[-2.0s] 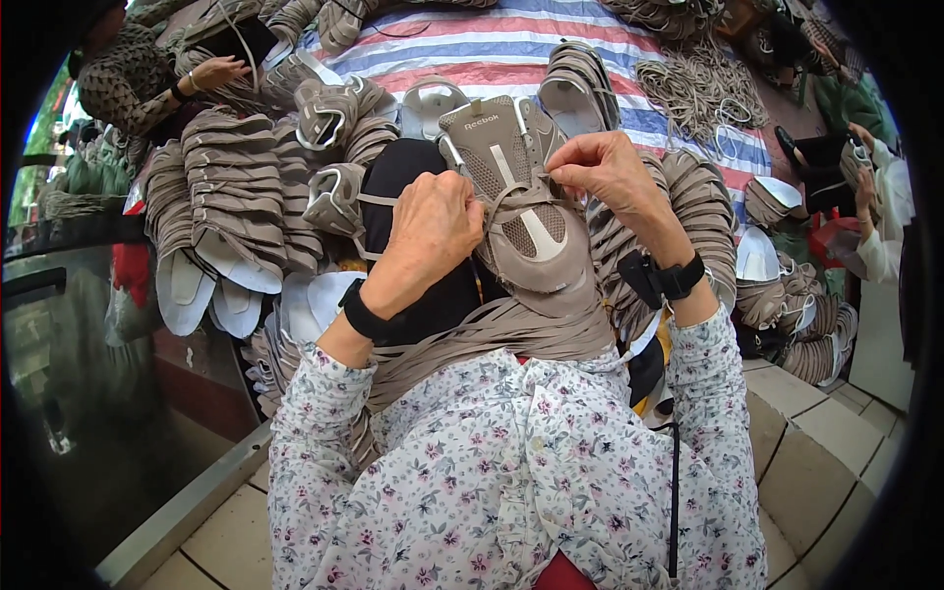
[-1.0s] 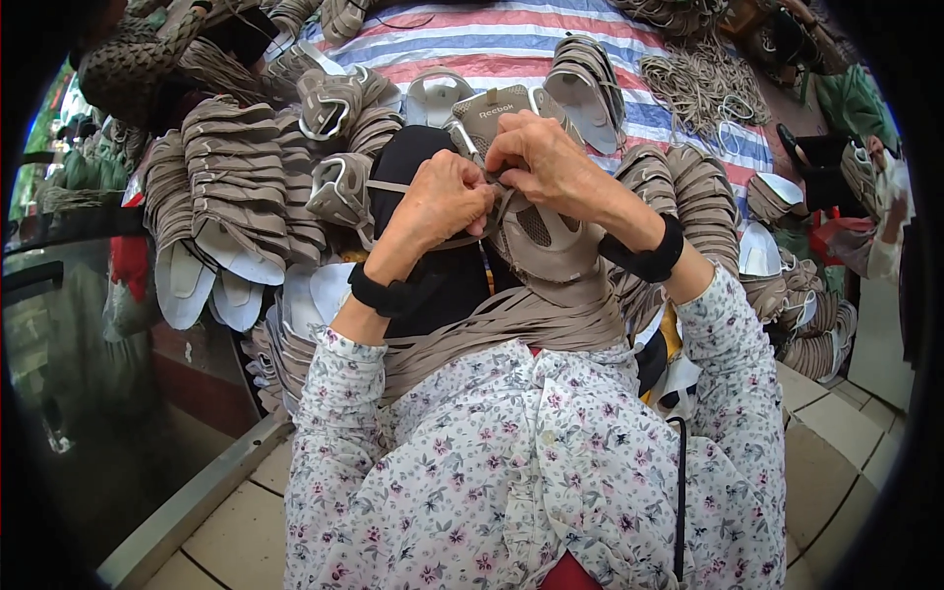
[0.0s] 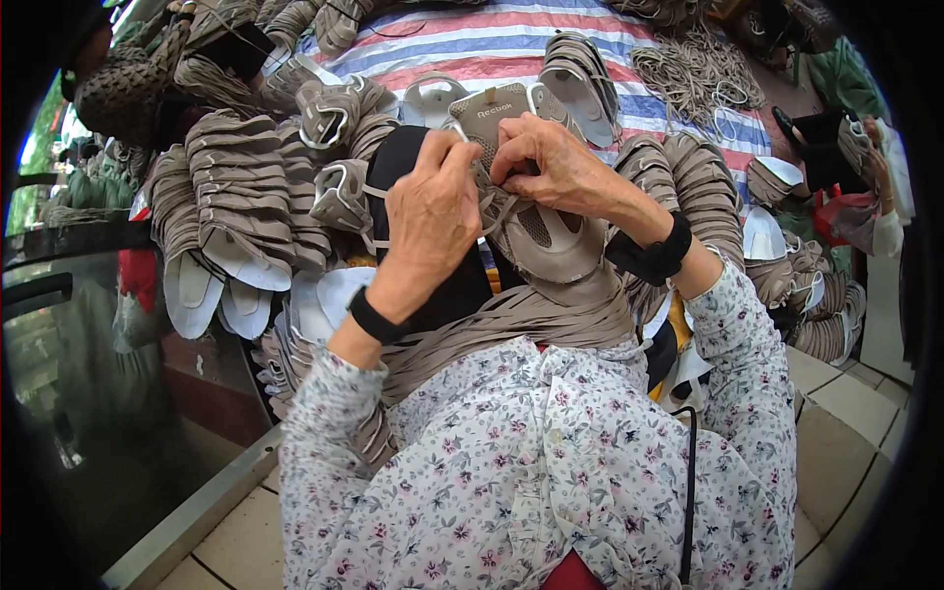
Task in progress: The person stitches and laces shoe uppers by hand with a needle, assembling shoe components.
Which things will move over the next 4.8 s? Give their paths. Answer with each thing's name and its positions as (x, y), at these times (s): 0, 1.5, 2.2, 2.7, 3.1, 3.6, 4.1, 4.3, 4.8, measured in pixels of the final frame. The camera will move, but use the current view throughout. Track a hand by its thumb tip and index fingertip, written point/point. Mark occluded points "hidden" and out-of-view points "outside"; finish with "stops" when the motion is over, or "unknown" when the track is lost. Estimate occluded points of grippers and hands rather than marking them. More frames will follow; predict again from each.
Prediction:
flat taupe shoelace: (504, 202) (523, 201) (532, 185) (560, 176) (545, 190) (542, 190) (532, 187) (528, 185) (518, 184)
left hand: (473, 174)/(477, 167) (500, 206)/(495, 188) (503, 200)/(499, 186) (535, 145)/(535, 142) (524, 156)/(528, 153) (529, 165)/(533, 159) (521, 171)/(522, 165) (518, 169)/(517, 170) (378, 138)/(384, 133)
right hand: (516, 183)/(507, 179) (532, 170)/(533, 166) (573, 113)/(569, 114) (679, 115)/(677, 127) (601, 169)/(597, 162) (559, 176)/(558, 179) (544, 175)/(556, 180) (553, 167)/(559, 176) (662, 103)/(658, 105)

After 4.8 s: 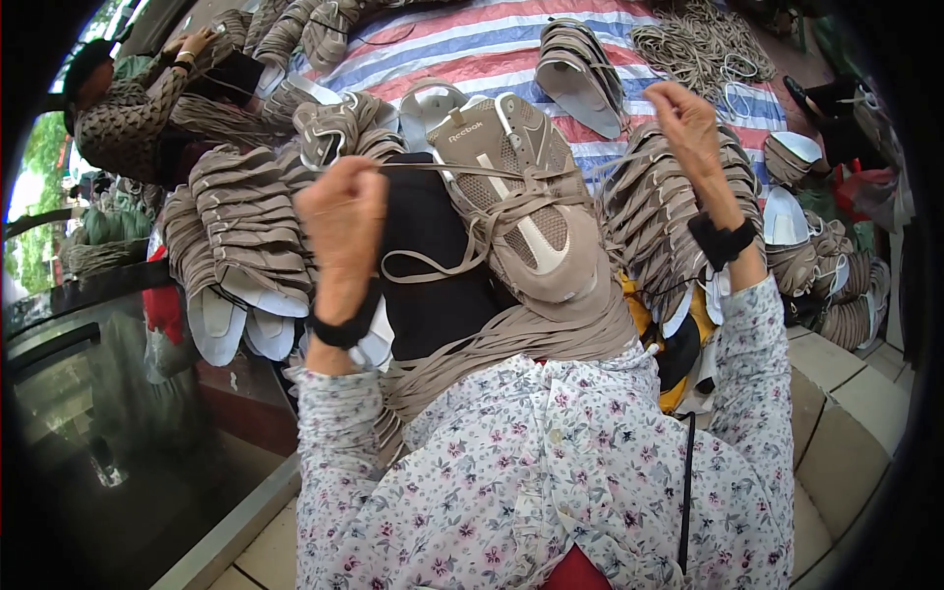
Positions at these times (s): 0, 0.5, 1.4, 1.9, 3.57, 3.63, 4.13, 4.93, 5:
left hand: (367, 170)/(372, 164) (199, 303)/(199, 298) (486, 247)/(486, 227) (433, 218)/(433, 218) (513, 232)/(504, 219) (512, 230)/(501, 218) (504, 217)/(494, 211) (470, 225)/(467, 217) (473, 233)/(470, 224)
right hand: (652, 92)/(649, 94) (586, 120)/(580, 112) (538, 197)/(551, 192) (552, 201)/(574, 203) (539, 171)/(540, 175) (539, 170)/(539, 174) (538, 165)/(540, 170) (648, 60)/(637, 59) (683, 51)/(673, 50)

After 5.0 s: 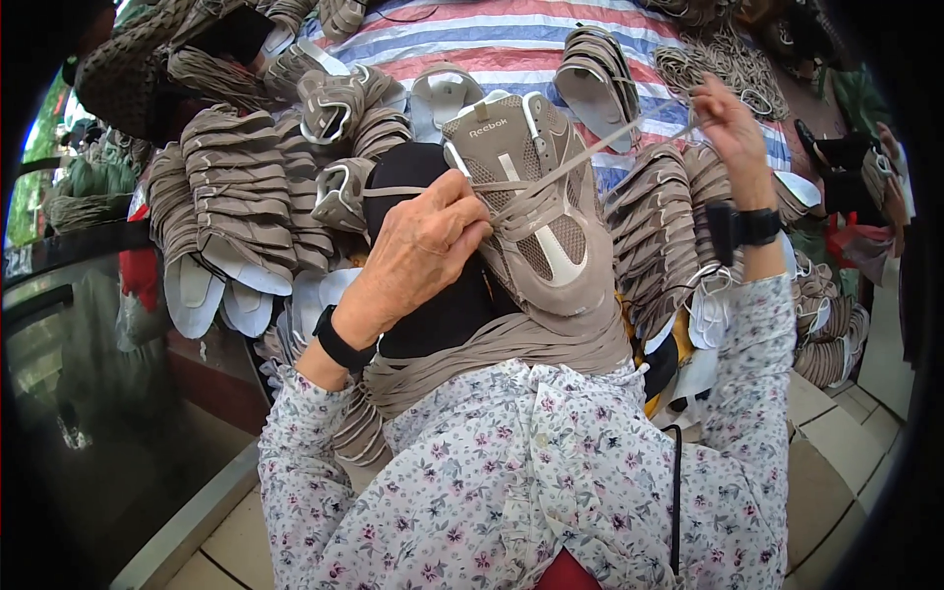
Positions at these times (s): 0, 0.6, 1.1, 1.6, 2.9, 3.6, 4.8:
flat taupe shoelace: (525, 192) (527, 197) (519, 201) (522, 199) (528, 201) (531, 190) (525, 161)
left hand: (477, 224)/(476, 215) (480, 201)/(481, 178) (485, 198)/(476, 191) (470, 219)/(461, 217) (408, 256)/(411, 284) (160, 354)/(160, 334) (455, 171)/(460, 173)
right hand: (704, 75)/(693, 72) (680, 82)/(671, 64) (548, 191)/(550, 175) (544, 140)/(544, 142) (592, 119)/(583, 123) (683, 185)/(683, 186) (794, 327)/(791, 323)

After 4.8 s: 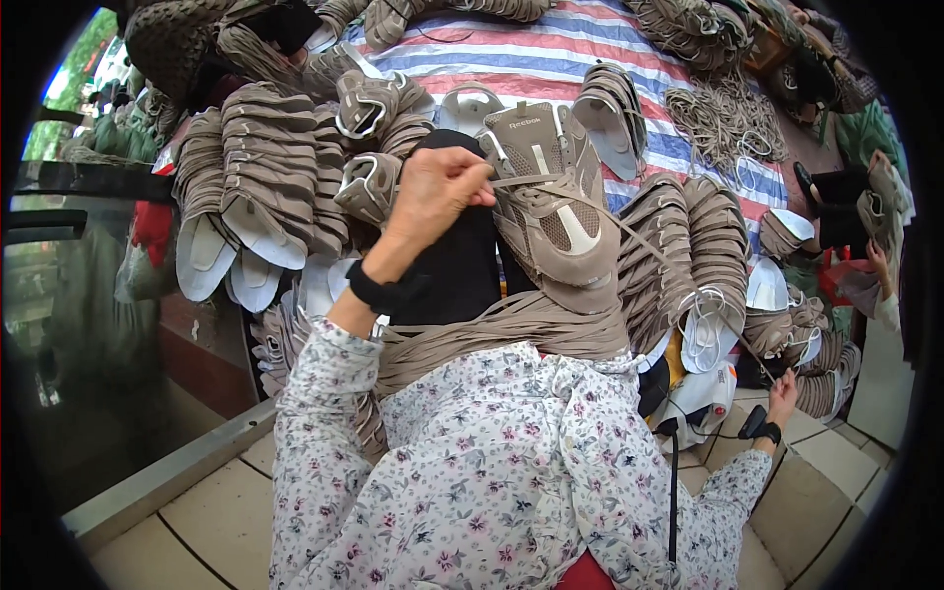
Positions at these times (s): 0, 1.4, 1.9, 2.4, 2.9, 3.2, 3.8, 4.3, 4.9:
taupe Reebok shoe upper: (550, 195) (561, 194) (562, 196) (560, 199) (565, 207) (564, 205) (573, 203) (554, 205) (549, 210)
flat taupe shoelace: (541, 186) (549, 188) (539, 194) (531, 201) (529, 201) (530, 201) (563, 181) stops
left hand: (485, 167)/(488, 173) (512, 191)/(499, 203) (513, 191)/(500, 201) (510, 199)/(497, 209) (512, 197)/(499, 209) (513, 196)/(502, 207) (535, 158)/(540, 155) (556, 163)/(557, 160) (545, 171)/(541, 177)
right hand: (789, 366)/(786, 363) (589, 171)/(582, 167) (557, 164)/(552, 156) (536, 191)/(531, 186) (535, 191)/(530, 185) (534, 192)/(527, 186) (629, 130)/(635, 128) (579, 176)/(581, 179) (604, 174)/(606, 178)

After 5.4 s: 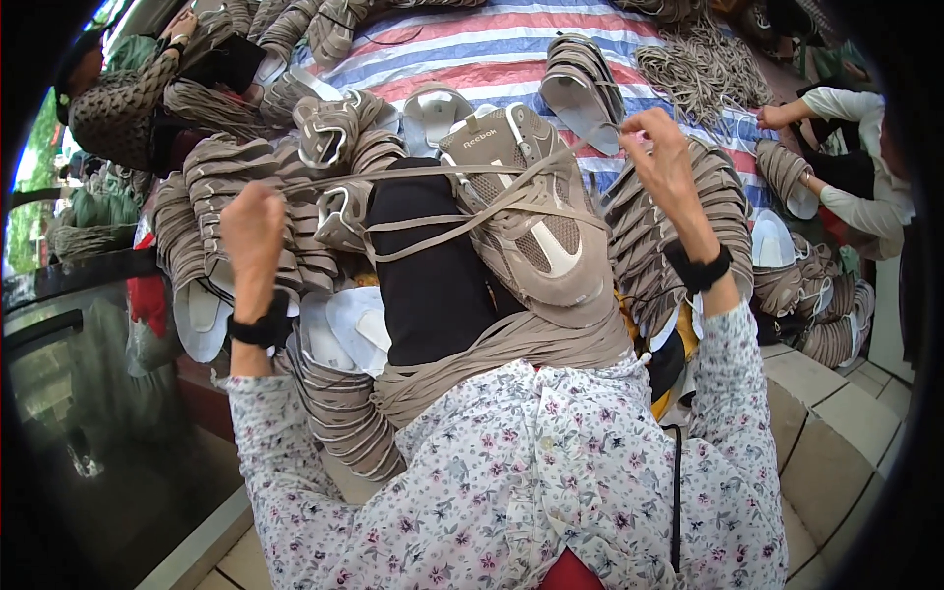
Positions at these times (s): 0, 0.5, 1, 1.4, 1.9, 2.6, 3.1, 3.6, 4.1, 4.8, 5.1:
left hand: (273, 195)/(272, 196) (256, 260)/(257, 259) (191, 329)/(191, 329) (164, 374)/(163, 377) (333, 245)/(340, 229) (472, 245)/(474, 249) (461, 205)/(461, 177) (462, 199)/(453, 194) (447, 226)/(440, 230) (220, 341)/(229, 323) (175, 396)/(173, 385)
right hand: (620, 137)/(624, 129) (543, 199)/(543, 196) (579, 181)/(571, 180) (566, 166)/(553, 164) (550, 168)/(549, 164) (650, 88)/(642, 83) (728, 83)/(722, 72) (543, 177)/(538, 165) (537, 130)/(530, 128) (614, 166)/(609, 167) (702, 138)/(695, 137)

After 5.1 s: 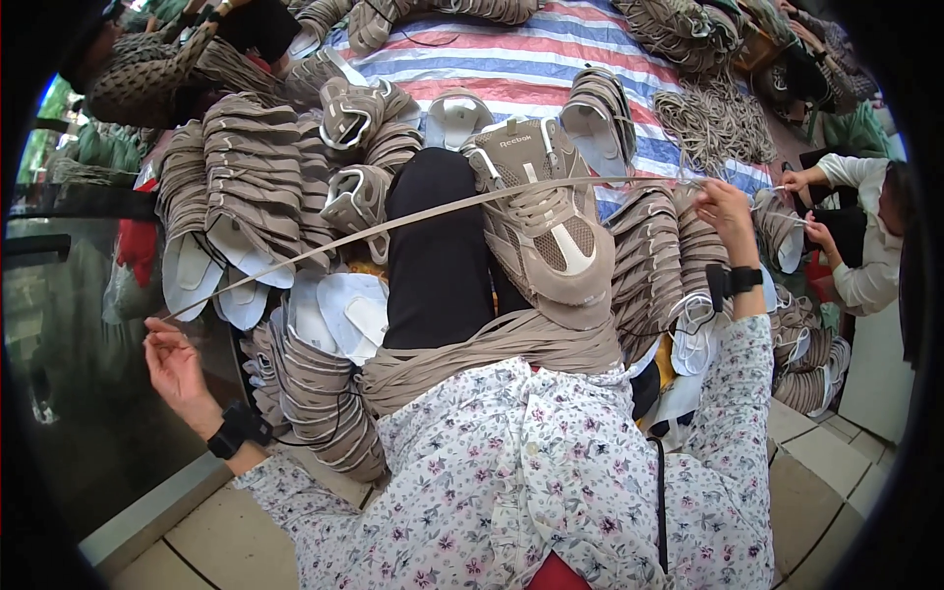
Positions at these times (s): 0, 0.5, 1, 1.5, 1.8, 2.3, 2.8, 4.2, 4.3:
flat taupe shoelace: (534, 189) (527, 191) (528, 180) (527, 192) (529, 194) (533, 194) (519, 201) (543, 177) (542, 179)
left hand: (149, 338)/(149, 325) (96, 346)/(92, 322) (460, 171)/(463, 181) (491, 205)/(483, 204) (485, 197)/(475, 211) (490, 197)/(479, 208) (500, 192)/(485, 206) (524, 146)/(527, 145) (528, 149)/(532, 148)
right hand: (706, 185)/(700, 183) (807, 257)/(806, 247) (762, 298)/(761, 293) (689, 237)/(686, 230) (624, 183)/(616, 175) (572, 168)/(567, 163) (535, 170)/(528, 163) (630, 111)/(633, 112) (619, 123)/(618, 130)

